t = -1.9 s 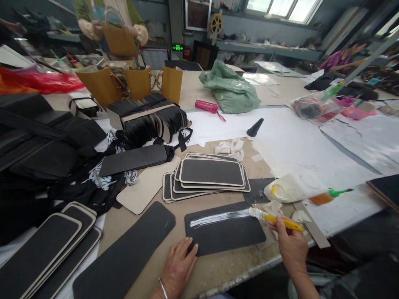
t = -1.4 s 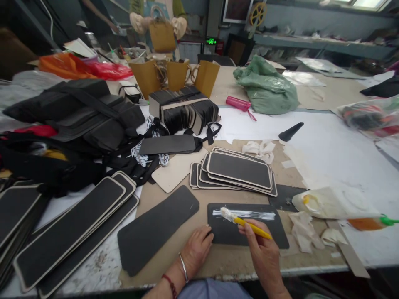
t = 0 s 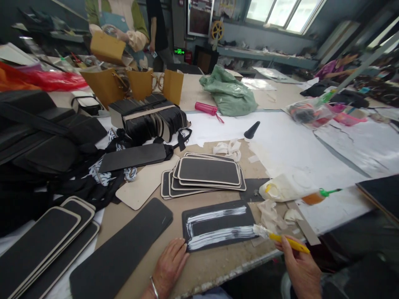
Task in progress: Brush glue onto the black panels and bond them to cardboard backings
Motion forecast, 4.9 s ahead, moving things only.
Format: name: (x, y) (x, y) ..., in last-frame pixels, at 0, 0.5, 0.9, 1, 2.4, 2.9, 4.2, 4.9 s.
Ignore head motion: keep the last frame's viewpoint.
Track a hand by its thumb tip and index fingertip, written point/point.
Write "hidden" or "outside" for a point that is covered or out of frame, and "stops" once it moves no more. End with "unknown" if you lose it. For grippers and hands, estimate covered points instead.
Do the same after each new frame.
yellow-handled glue brush: (281, 239) (257, 230) (238, 227) (240, 225) (245, 226) (267, 240) hidden hidden
black rectangular panel: (219, 225) (219, 225) (219, 225) (219, 225) (219, 225) (219, 225) (246, 154) (215, 143)
left hand: (185, 254)/(188, 247) (186, 253)/(188, 246) (186, 253)/(190, 245) (187, 252)/(191, 246) (184, 249)/(190, 248) (186, 250)/(189, 248) (213, 145)/(210, 145) (195, 144)/(193, 143)
right hand: (284, 239)/(285, 238) (259, 234)/(257, 228) (243, 233)/(237, 223) (241, 234)/(235, 224) (247, 229)/(247, 227) (267, 245)/(267, 238) unknown

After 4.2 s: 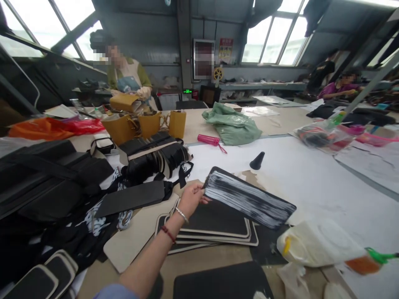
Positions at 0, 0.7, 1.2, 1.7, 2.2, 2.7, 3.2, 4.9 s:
yellow-handled glue brush: hidden hidden (217, 174) (217, 161) (216, 158) (221, 159) (244, 167) (210, 171)
black rectangular panel: (248, 198) (216, 177) (215, 176) (211, 178) (210, 178) (211, 177) (214, 169) (211, 173)
left hand: (208, 189)/(205, 189) (194, 181)/(192, 180) (196, 178)/(195, 172) (195, 178)/(196, 170) (194, 179)/(193, 169) (194, 177)/(193, 167) (194, 172)/(189, 163) (191, 183)/(191, 177)

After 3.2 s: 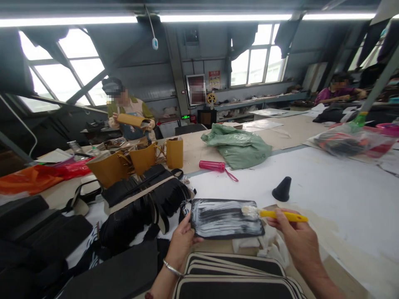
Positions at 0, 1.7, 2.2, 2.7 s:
yellow-handled glue brush: (274, 214) (222, 219) (249, 216) hidden
left hand: (198, 230)/(191, 211) (197, 239)/(196, 228) unknown
right hand: (276, 209)/(276, 211) (221, 212)/(224, 215) (261, 211)/(258, 216) unknown

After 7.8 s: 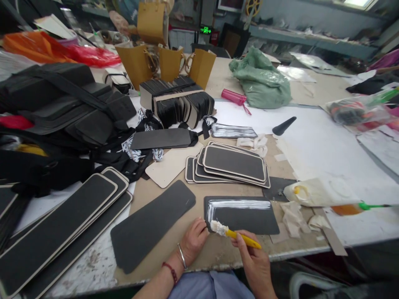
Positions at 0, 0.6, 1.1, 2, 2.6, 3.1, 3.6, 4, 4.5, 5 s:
yellow-handled glue brush: (236, 236) (302, 245) (285, 233) (252, 218) (244, 206) (301, 223) (305, 243) (293, 239) (295, 234) (297, 230)
right hand: (240, 238)/(237, 235) (308, 246)/(305, 245) (287, 242)/(282, 234) (251, 220)/(249, 217) (245, 208)/(244, 207) (303, 222)/(300, 222) (307, 247)/(305, 242) (293, 243)/(290, 239) unknown

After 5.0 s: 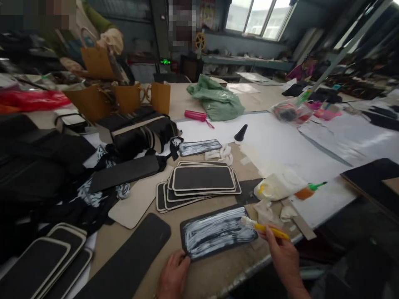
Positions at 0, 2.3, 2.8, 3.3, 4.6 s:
yellow-handled glue brush: (264, 228) hidden hidden hidden (272, 217)
black rectangular panel: (218, 232) hidden hidden (258, 157) (258, 157)

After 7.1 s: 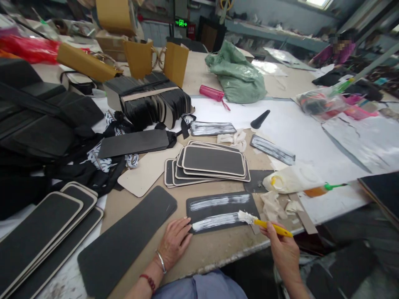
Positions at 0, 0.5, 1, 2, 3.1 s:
yellow-handled glue brush: (264, 224) (283, 218) (265, 212) (201, 234) (249, 205)
right hand: (268, 224)/(268, 223) (282, 220)/(282, 216) (265, 219)/(261, 212) (207, 240)/(200, 234) (255, 205)/(254, 203)

